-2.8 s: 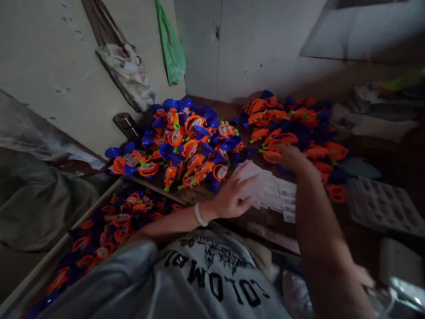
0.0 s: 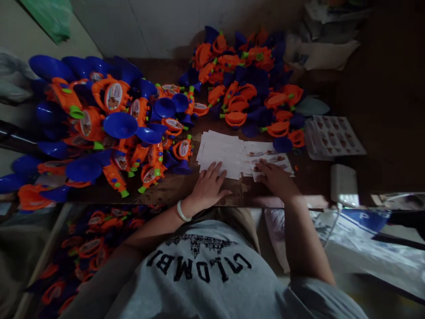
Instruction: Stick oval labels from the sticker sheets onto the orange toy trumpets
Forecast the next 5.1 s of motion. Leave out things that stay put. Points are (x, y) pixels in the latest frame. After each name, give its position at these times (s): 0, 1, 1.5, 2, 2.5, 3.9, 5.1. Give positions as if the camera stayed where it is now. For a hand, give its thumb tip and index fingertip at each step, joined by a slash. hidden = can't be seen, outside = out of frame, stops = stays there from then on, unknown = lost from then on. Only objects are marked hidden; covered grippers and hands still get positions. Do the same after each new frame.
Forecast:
white sheet of oval stickers: (267, 161) (267, 161) (267, 159) (257, 158) (235, 145) (223, 160) (221, 154)
oval printed label: hidden hidden hidden hidden (235, 169) (204, 199) (336, 107)
left hand: (229, 190)/(225, 172) (224, 188)/(223, 171) (232, 186)/(233, 171) (225, 148)/(228, 148) (215, 165)/(212, 148) (203, 152)/(204, 157) (209, 154)/(213, 142)
right hand: (259, 176)/(254, 165) (267, 177)/(257, 170) (265, 175)/(257, 170) (269, 173)/(259, 174) (244, 165)/(246, 150) (216, 198)/(216, 206) (281, 139)/(331, 119)

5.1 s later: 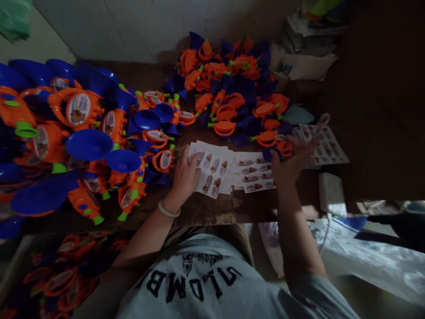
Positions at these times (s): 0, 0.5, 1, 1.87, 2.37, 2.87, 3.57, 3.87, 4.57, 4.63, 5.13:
white sheet of oval stickers: (210, 168) (209, 169) (202, 155) stops
orange toy trumpet with blue bell: (225, 128) (223, 128) (220, 124) (204, 175) (205, 172) (205, 171) (207, 175) (210, 174) (207, 174) (207, 174) (210, 171)
oval printed label: (323, 122) (223, 106) (262, 68) (210, 180) (210, 177) (211, 178) (215, 180) (215, 177) hidden hidden hidden
oval printed label: hidden hidden (290, 74) (268, 146) (268, 146) (272, 151) (286, 145) (254, 138) (220, 180) (220, 179) (215, 177)
left hand: (197, 167)/(201, 154) (215, 179)/(220, 164) (211, 160)/(228, 164) (210, 191)/(196, 158) (214, 187)/(195, 155) (208, 180)/(201, 161) (210, 187)/(201, 168) (204, 177)/(202, 159) (208, 188)/(202, 159) (208, 190)/(202, 159) (215, 193)/(205, 165)
right hand: (270, 152)/(318, 133) (218, 134)/(216, 112) (225, 135)/(284, 88) (224, 174)/(273, 153) (219, 175)/(270, 157) (222, 174)/(273, 158) (226, 167)/(283, 152) (235, 166)/(266, 138) (230, 171)/(237, 171) (227, 170)/(234, 170) (224, 170)/(229, 171)

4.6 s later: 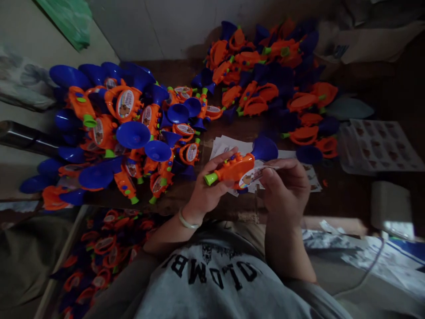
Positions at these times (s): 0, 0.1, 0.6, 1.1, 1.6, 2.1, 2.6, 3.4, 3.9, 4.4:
white sheet of oval stickers: (229, 150) (229, 150) (229, 150) (229, 150) (229, 150) (233, 166) (229, 166) (241, 155) (238, 160) (227, 148)
orange toy trumpet with blue bell: (238, 168) (238, 168) (242, 165) (243, 166) (240, 164) (164, 131) (102, 103) stops
oval printed label: (251, 175) (250, 175) (244, 172) (245, 172) (242, 170) hidden hidden hidden hidden hidden
oval printed label: hidden hidden hidden hidden hidden hidden hidden hidden (241, 179) (237, 196)
left hand: (237, 183)/(232, 153) (237, 185)/(232, 153) (244, 189)/(236, 159) (242, 183)/(238, 161) (240, 184)/(236, 166) unknown
right hand: (263, 167)/(271, 168) (260, 166)/(267, 167) (255, 166)/(261, 167) (254, 166)/(259, 168) (250, 161)/(272, 151) (246, 164)/(253, 147) (240, 170)/(241, 150) (261, 152)/(259, 151) (243, 168)/(242, 162) (250, 183)/(241, 187)

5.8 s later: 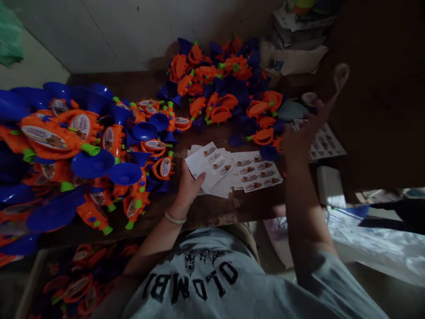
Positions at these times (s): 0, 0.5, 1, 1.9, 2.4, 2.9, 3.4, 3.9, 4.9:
white sheet of oval stickers: (209, 164) (210, 165) (203, 171) stops
orange toy trumpet with blue bell: (263, 136) (268, 128) (247, 144) (208, 173) (207, 172) (204, 175) (202, 173) (211, 175) (213, 174)
oval printed label: hidden (318, 76) (216, 177) (213, 180) (211, 179) (208, 182) (208, 177) hidden hidden
oval printed label: hidden (383, 108) (296, 137) (275, 142) (273, 141) (276, 136) (291, 145) (247, 159) (211, 183)
left hand: (208, 170)/(195, 157) (225, 177)/(220, 157) unknown

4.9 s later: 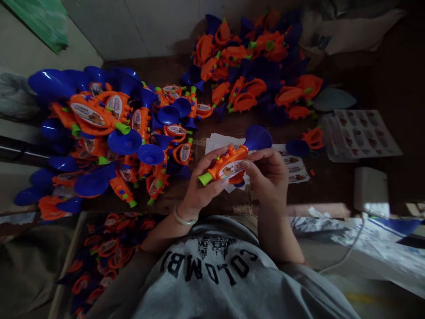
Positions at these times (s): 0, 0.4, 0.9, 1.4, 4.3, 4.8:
white sheet of oval stickers: (226, 155) (226, 155) (226, 155) (226, 155) (226, 155) (232, 165)
orange toy trumpet with blue bell: (232, 163) (232, 161) (230, 162) (30, 65) (65, 109) (65, 109)
left hand: (229, 183)/(225, 149) (228, 178)/(225, 151) (229, 181)/(227, 155) (65, 80)/(40, 47) unknown
right hand: (241, 162)/(250, 161) (240, 161)/(247, 160) (246, 156)/(275, 136) (236, 152)/(243, 142) unknown

